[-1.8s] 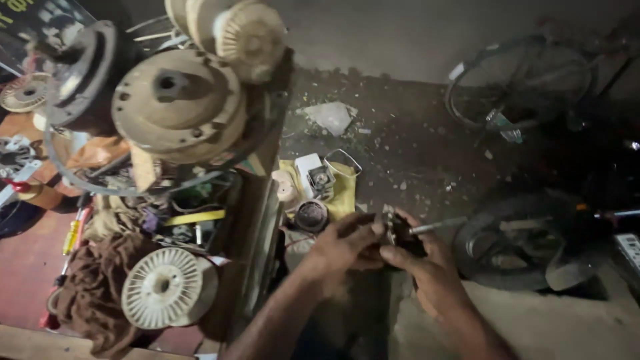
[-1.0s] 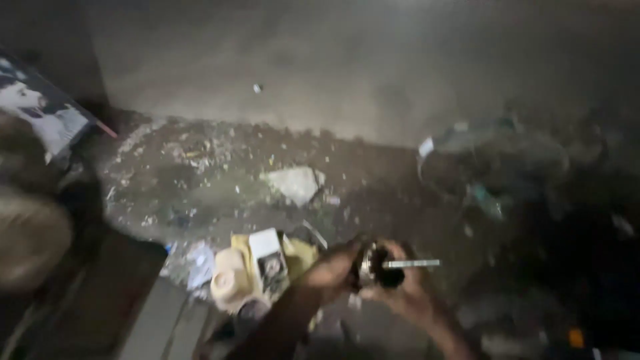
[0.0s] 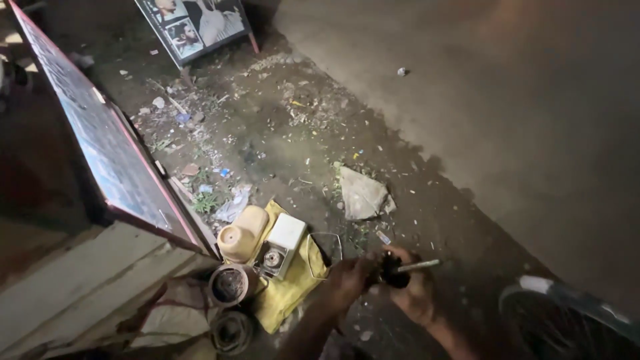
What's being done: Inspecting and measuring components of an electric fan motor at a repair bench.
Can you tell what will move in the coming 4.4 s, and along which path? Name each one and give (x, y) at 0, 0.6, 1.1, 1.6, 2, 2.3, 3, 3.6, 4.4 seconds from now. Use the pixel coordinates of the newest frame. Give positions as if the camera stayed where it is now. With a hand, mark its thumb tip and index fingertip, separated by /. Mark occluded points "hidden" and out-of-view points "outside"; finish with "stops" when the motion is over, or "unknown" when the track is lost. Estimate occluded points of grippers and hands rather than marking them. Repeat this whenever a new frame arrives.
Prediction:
motor rotor with steel shaft: (390, 270) (362, 240) (363, 200) (347, 178) (342, 168) (337, 189) (339, 183) (337, 188) (329, 197)
left hand: (369, 257)/(373, 273) (330, 218)/(341, 231) (315, 196)/(322, 205) (311, 189)/(314, 195) (314, 187)/(317, 193) (313, 198)/(313, 204) (311, 199)/(313, 205) (312, 200)/(314, 206) (314, 204)/(317, 204)
right hand: (373, 289)/(382, 251) (349, 249)/(357, 232) (352, 199)/(361, 196) (339, 180)/(349, 174) (333, 169)/(346, 161) (334, 190)/(344, 184) (329, 187)/(339, 176) (330, 192)/(339, 183) (329, 199)/(326, 185)

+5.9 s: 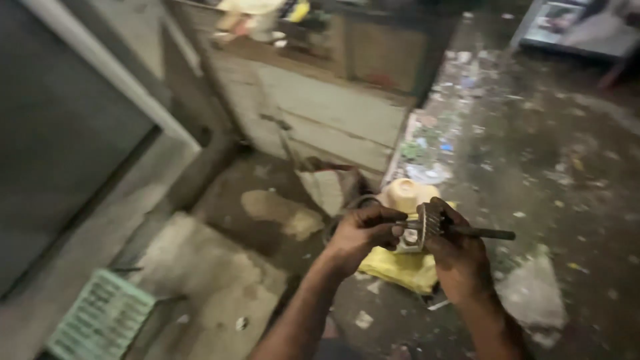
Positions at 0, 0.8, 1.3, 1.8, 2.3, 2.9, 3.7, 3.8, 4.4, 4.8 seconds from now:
motor rotor with steel shaft: (431, 226) (196, 159) (206, 116) (192, 52) (195, 24) (217, 8) (250, 16) (255, 19) (294, 13) outside
low wooden gate: hidden (192, 75) (192, 75) (192, 75) (176, 53) (129, 20) hidden hidden hidden hidden
left hand: (397, 229)/(402, 221) (179, 166)/(189, 161) (189, 120)/(198, 118) (175, 46)/(184, 53) (215, 56)/(217, 58) (203, 10)/(219, 6) (243, 11)/(265, 16) (247, 11)/(268, 15) outside/(304, 7) outside
right hand: (434, 237)/(435, 203) (185, 175)/(196, 138) (197, 125)/(215, 100) (186, 56)/(211, 47) (187, 23)/(208, 17) (210, 8)/(228, 3) (239, 15)/(258, 12) (247, 20)/(267, 19) (284, 21)/(308, 28) (313, 4)/(326, 7)

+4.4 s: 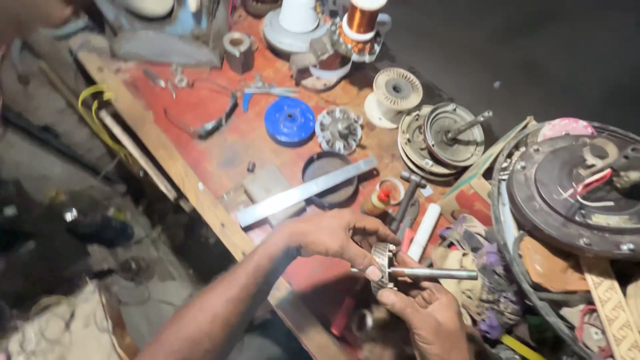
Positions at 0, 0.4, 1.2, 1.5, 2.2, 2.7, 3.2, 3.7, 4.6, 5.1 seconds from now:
motor rotor with steel shaft: (383, 270) (343, 204) (299, 152) (283, 147) (315, 176) (306, 187) (296, 157) (271, 133) (242, 104) (243, 102)
steel ruler: (308, 192) (308, 192) (308, 192) (308, 192) (308, 192) (308, 192) (315, 179) (319, 186) (300, 130) (302, 126)
left hand: (373, 277)/(394, 246) (326, 211)/(354, 188) (296, 155)/(314, 153) (281, 145)/(297, 143) (315, 175)/(331, 175) (307, 184)/(316, 193) (296, 152)/(309, 156) (268, 127)/(281, 132) (231, 99)/(256, 93) (231, 101)/(258, 91)
right hand: (387, 297)/(393, 258) (355, 224)/(363, 208) (339, 208)/(344, 215) (319, 214)/(325, 227) outside outside (317, 202)/(327, 211) (328, 207)/(327, 212) (314, 152)/(318, 154) (316, 149)/(320, 152)

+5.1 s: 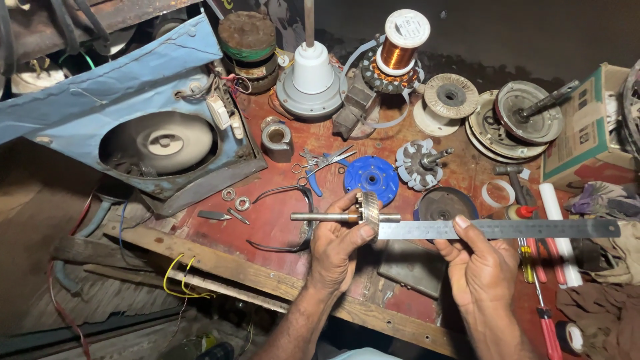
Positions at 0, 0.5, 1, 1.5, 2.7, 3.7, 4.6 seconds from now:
motor rotor with steel shaft: (367, 215) (370, 216) (372, 217) (371, 221) (376, 229) (304, 237) (344, 244)
steel ruler: (498, 229) (514, 232) (514, 235) (505, 238) (471, 269) (457, 267) (457, 267)
small dark metal sleeve: hidden hidden hidden hidden hidden (352, 233) (368, 245)
left hand: (369, 228)/(361, 191) (373, 228)/(364, 192) (375, 231)/(364, 194) (371, 226)/(368, 199) (362, 224)/(373, 218) (298, 237)/(310, 224) (342, 248)/(342, 221)
right hand: (462, 221)/(465, 219) (470, 222)/(476, 223) (470, 223)/(477, 222) (480, 262)/(496, 260) (503, 276)/(504, 269) (359, 242)/(358, 228) (367, 261)/(377, 230)

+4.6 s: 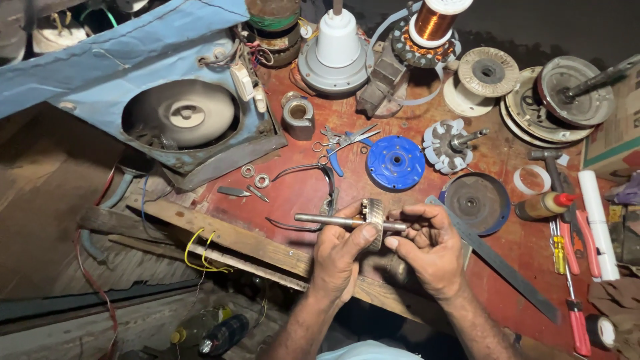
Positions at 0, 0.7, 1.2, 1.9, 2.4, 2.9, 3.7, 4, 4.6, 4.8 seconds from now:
motor rotor with steel shaft: (372, 224) (379, 227) (344, 222) (378, 223) (375, 215) (374, 210) (375, 212) (381, 218) stops
small dark metal sleeve: (397, 227) (400, 230) (360, 222) hidden hidden hidden (391, 215) (398, 219) stops
small metal washer: hidden hidden hidden hidden hidden (376, 139) (439, 222) (419, 222) (414, 222) (412, 222)
left hand: (371, 228)/(371, 201) (377, 231)/(381, 204) (337, 220)/(347, 209) (398, 217)/(375, 234) (399, 218)/(370, 221) (399, 212)/(366, 208) (364, 207)/(376, 202) (375, 213)/(380, 194) (373, 218)/(379, 197) (376, 220)/(379, 197)
right hand: (394, 244)/(406, 213) (404, 238)/(411, 215) (415, 228)/(416, 215) (431, 280)/(435, 229) (363, 147)/(366, 136) (379, 144)/(380, 137) (449, 233)/(446, 215) (423, 237)/(423, 222) (413, 232)/(421, 207) (412, 233)/(420, 207)

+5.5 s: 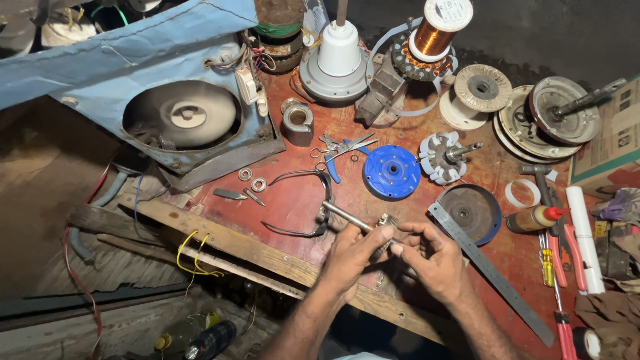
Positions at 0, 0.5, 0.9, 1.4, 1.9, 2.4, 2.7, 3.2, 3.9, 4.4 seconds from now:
motor rotor with steel shaft: (380, 237) (331, 217) (276, 197) (294, 202) (333, 226) (345, 235) (340, 213) (354, 211) (333, 214) (344, 212)
small dark washer: (354, 158) (354, 158) (352, 163) (350, 169) (348, 176) (373, 184) hidden hidden hidden hidden
left hand: (386, 231)/(387, 225) (331, 207)/(335, 214) (282, 185)/(284, 198) (308, 199)/(290, 196) (351, 238)/(330, 216) (363, 240)/(347, 232) (333, 203)/(337, 207) (352, 202)/(349, 203) (333, 207)/(329, 211) (344, 203)/(338, 206)
right hand: (398, 250)/(402, 231) (377, 196)/(376, 188) (360, 159)/(362, 150) (352, 154)/(356, 145) (359, 173)/(354, 172) (380, 178)/(376, 178) (370, 230)/(363, 225) (377, 232)/(381, 213) (366, 246)/(364, 236) (370, 244)/(367, 232)

